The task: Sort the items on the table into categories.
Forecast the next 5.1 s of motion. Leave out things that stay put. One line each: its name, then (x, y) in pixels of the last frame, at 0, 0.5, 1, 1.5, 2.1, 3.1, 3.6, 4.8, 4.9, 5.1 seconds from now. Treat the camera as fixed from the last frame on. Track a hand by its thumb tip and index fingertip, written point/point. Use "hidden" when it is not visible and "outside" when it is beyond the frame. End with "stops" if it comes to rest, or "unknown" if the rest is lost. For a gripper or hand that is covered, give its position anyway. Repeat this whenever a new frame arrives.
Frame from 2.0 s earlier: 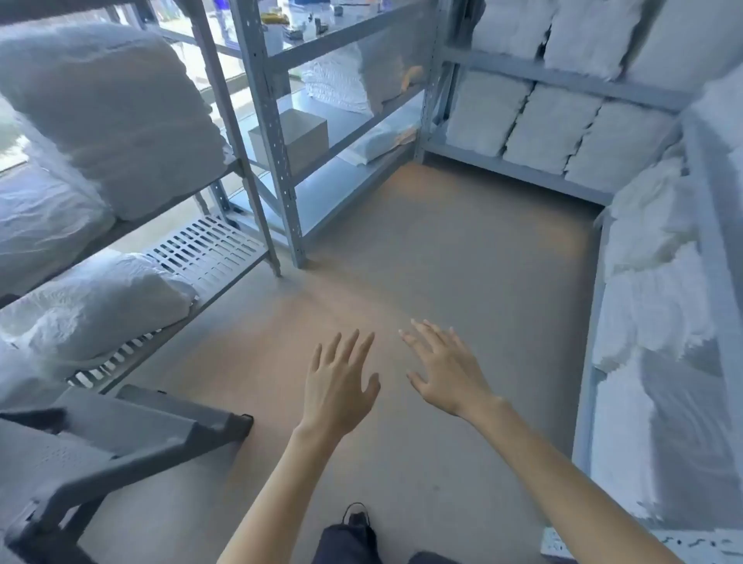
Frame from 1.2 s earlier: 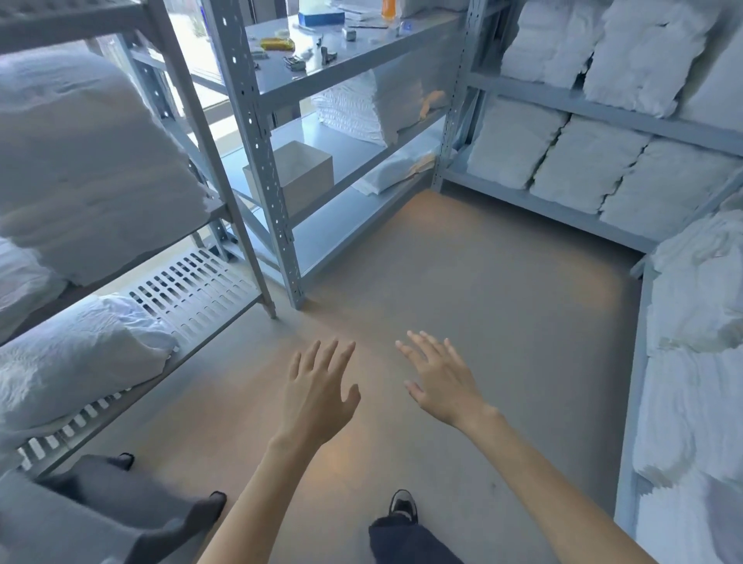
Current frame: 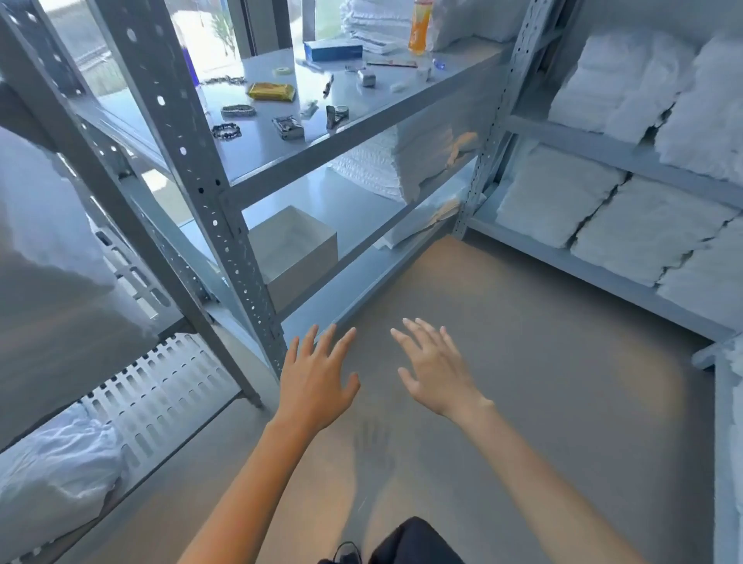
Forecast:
metal wristwatch: (337, 115) (337, 115) (337, 115) (337, 115) (339, 107) (361, 84) (361, 77) (366, 76) (372, 71) (377, 69)
black tissue pack: (288, 127) (288, 127) (288, 127) (288, 127) (288, 127) (288, 127) (288, 127) (319, 94) (325, 92) (334, 87)
small white tube: (309, 109) (309, 109) (309, 109) (309, 109) (309, 109) (309, 109) hidden (331, 76) (336, 73) (344, 68)
black pen: (327, 86) (327, 86) (327, 86) (327, 86) (327, 86) (327, 86) (327, 86) (335, 63) (338, 61) (347, 56)
left hand: (356, 367)/(352, 323) (383, 254)/(373, 223) (389, 202)/(381, 175) (351, 138)/(341, 112) (345, 131)/(330, 113) (359, 98)/(346, 88) (333, 97)/(320, 86) (324, 94)/(313, 84) (329, 90)/(319, 82) (338, 86)/(328, 78)
right hand: (400, 363)/(394, 324) (416, 248)/(409, 223) (415, 204)/(407, 186) (373, 139)/(364, 123) (349, 119)/(339, 106) (362, 98)/(356, 88) (349, 92)/(342, 81) (330, 90)/(322, 85) (335, 87)/(328, 82) (343, 84)/(335, 78)

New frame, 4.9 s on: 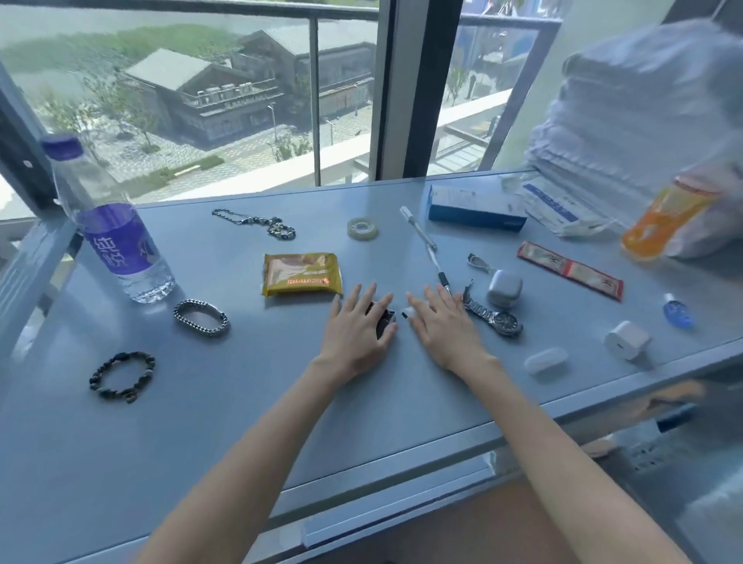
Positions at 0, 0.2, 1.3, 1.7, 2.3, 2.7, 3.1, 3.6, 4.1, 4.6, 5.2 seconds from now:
black bead bracelet: (122, 376) (122, 376) (211, 324) (263, 310) (336, 292) (337, 291) (337, 291) (345, 294) (390, 296) (420, 299) (431, 294)
silver chain bracelet: (202, 316) (202, 316) (200, 305) (300, 275) (360, 275) (360, 275) (360, 275) (382, 274) (403, 273) (424, 272) (435, 273)
silver necklace: (258, 222) (258, 222) (258, 222) (258, 222) (258, 222) (258, 222) (258, 222) (258, 222) (278, 227) (331, 231) (409, 247)
metal wristwatch: (496, 319) (508, 323) (541, 326) stops
water bottle with purple label: (114, 228) (114, 228) (114, 228) (114, 228) (114, 228) (114, 228) (129, 221) (237, 179) (245, 177) stops
yellow snack packet: (302, 273) (302, 273) (335, 272) (421, 275) (473, 268) stops
black tissue pack: (382, 322) (409, 311) (404, 310) (462, 332) (505, 330) stops
small white tube: (407, 313) (429, 305) (527, 291) stops
black pen: (439, 270) (463, 264) (489, 253) stops
roll of clear tape: (362, 229) (362, 229) (362, 229) (362, 229) (362, 229) (362, 229) (362, 229) (362, 229) (362, 229) (369, 227) (432, 239)
left hand: (393, 320)/(389, 291) (419, 311)/(414, 283) (241, 325)/(231, 288) (331, 300)/(327, 267) (328, 290)/(315, 246) (140, 338)/(83, 290) (188, 292)/(104, 243) (278, 267)/(249, 223) (333, 246)/(311, 226) (387, 264)/(387, 233) (416, 249)/(422, 230)
right hand: (412, 313)/(410, 290) (435, 306)/(431, 282) (267, 305)/(267, 282) (356, 292)/(352, 273) (368, 277)/(361, 255) (194, 293)/(185, 260) (232, 279)/(226, 246) (344, 281)/(343, 264) (403, 283)/(389, 261) (433, 286)/(422, 268) (448, 283)/(449, 264)

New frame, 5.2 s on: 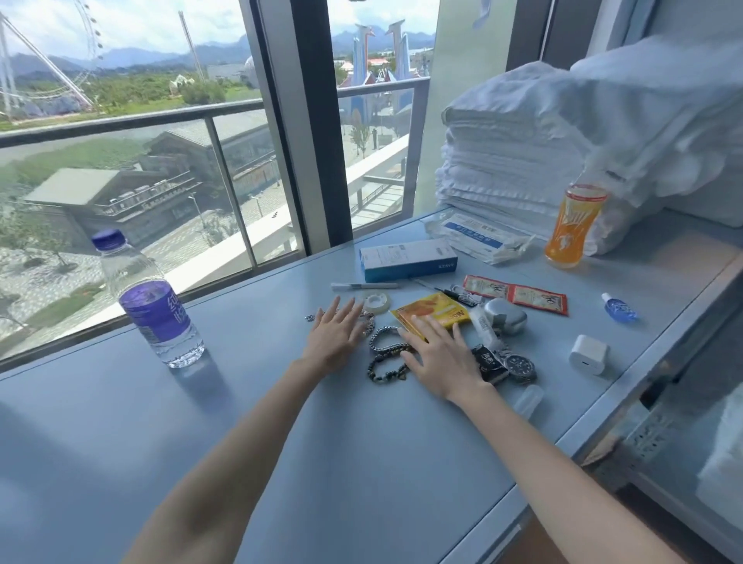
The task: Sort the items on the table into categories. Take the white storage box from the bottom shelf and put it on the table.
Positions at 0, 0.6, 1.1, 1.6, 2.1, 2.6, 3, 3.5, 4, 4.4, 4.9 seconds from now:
silver chain bracelet: (388, 340) (406, 340) stops
metal wristwatch: (517, 366) (517, 366) (517, 366) (517, 366) (517, 366) (508, 336) (503, 317) (506, 319) (506, 319) hidden hidden
water bottle with purple label: (151, 305) (150, 305) (180, 294) (351, 276) (373, 280) stops
black tissue pack: (488, 365) (488, 365) (488, 365) (488, 365) (488, 365) (467, 358) (463, 329) (473, 330) stops
white charger plug: (589, 355) (589, 355) (589, 355) (589, 355) (564, 335) (544, 318) (527, 315) (533, 316) stops
small translucent case: (527, 402) (527, 402) (527, 402) (527, 402) (527, 402) (525, 376) (518, 338) (523, 345) stops
small blue bottle: (620, 309) (620, 309) (620, 309) (620, 309) (620, 309) (627, 307) (584, 296) (579, 302) stops
red sachet strip: (515, 294) (515, 294) (515, 294) (515, 294) (515, 294) (525, 293) (518, 283) (539, 299) stops
left hand: (361, 322)/(362, 299) (200, 390)/(139, 344) (210, 315)/(150, 287) (375, 306)/(328, 272) (513, 407)/(483, 354) (548, 372)/(516, 334) (529, 337)/(507, 311) (517, 480)/(502, 442) outside outside outside
right hand: (403, 349)/(399, 327) (301, 403)/(294, 360) (401, 404)/(398, 361) (482, 391)/(482, 353) (535, 373)/(530, 331) (564, 321)/(558, 291) (544, 314)/(526, 295) (544, 429)/(518, 384) outside outside outside

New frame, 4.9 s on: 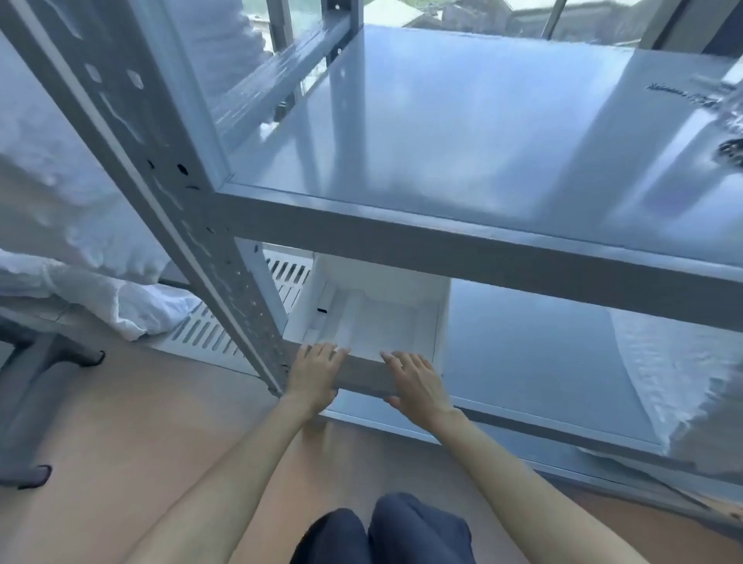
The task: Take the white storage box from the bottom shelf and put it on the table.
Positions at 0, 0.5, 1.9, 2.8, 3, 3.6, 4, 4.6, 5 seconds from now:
white storage box: (369, 326) (373, 371) (621, 381) (541, 50) (536, 42) (538, 30) (532, 37) (544, 34) (575, 27)
left hand: (336, 381)/(346, 346) (323, 424)/(337, 408) outside/(497, 518) (438, 122)/(475, 69) (463, 124)/(482, 68) (518, 78)/(521, 25) (521, 81)/(525, 21) (545, 62)/(543, 33) (651, 41)/(627, 27)
right hand: (385, 395)/(383, 349) (425, 443)/(408, 418) outside (608, 154)/(652, 86) (591, 128)/(632, 38) (585, 70)/outside (593, 80)/(637, 4) (654, 77)/(678, 41) outside

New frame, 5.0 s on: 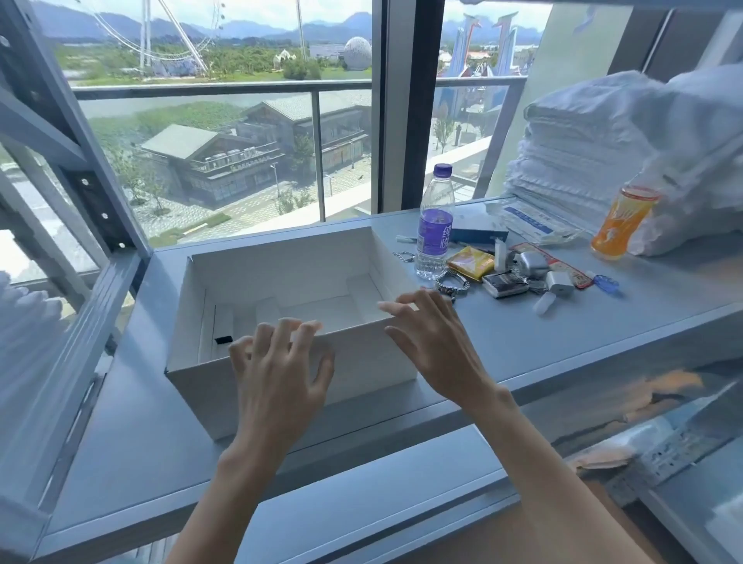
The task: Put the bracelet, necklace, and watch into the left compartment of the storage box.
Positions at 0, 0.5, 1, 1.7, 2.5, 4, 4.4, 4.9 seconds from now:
white storage box: (293, 326) (305, 318) (305, 318) (305, 318) (305, 318) (297, 316) (346, 338) (379, 363)
black bead bracelet: (437, 300) (437, 300) (453, 318) (401, 243) (251, 316) (301, 357) stops
left hand: (327, 348)/(316, 330) (420, 313)/(415, 299) (414, 310)/(412, 297) (343, 325)/(317, 348) (226, 356)/(222, 362) (265, 344)/(242, 365) (332, 385)/(304, 405) (287, 278)/(283, 255)
right hand: (390, 324)/(385, 304) (467, 307)/(455, 299) (468, 324)/(472, 319) (408, 218)/(404, 207) (240, 296)/(234, 300) (302, 327)/(286, 324) (380, 332)/(357, 323) (429, 308)/(414, 292)

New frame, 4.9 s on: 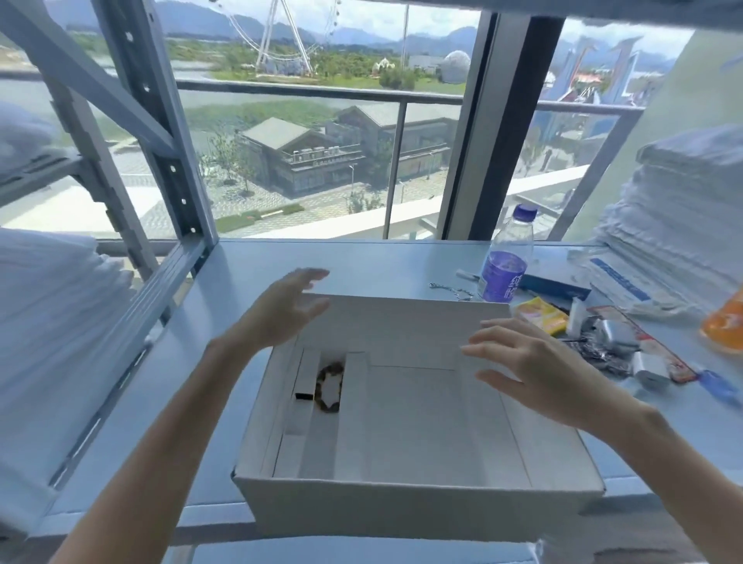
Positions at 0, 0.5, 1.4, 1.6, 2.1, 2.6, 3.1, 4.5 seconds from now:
white storage box: (406, 419) (413, 419) (386, 419) (380, 417) (393, 419) (433, 417) (433, 416) (310, 391)
silver chain bracelet: hidden hidden (514, 336) (537, 327) (497, 313) (333, 397) (329, 393) (249, 387)
left hand: (326, 305)/(328, 279) (327, 311)/(342, 297) (318, 308)/(350, 301) (312, 307)/(342, 300) (320, 305)/(345, 297) (318, 305)/(341, 297) (315, 304)/(339, 298) (201, 303)/(235, 285)
right hand: (477, 376)/(462, 352) (483, 363)/(471, 350) (526, 345)/(519, 342) (546, 323)/(541, 316) (510, 311)/(518, 301) (348, 390)/(348, 385) (339, 374)/(336, 377) (454, 306)/(442, 294)

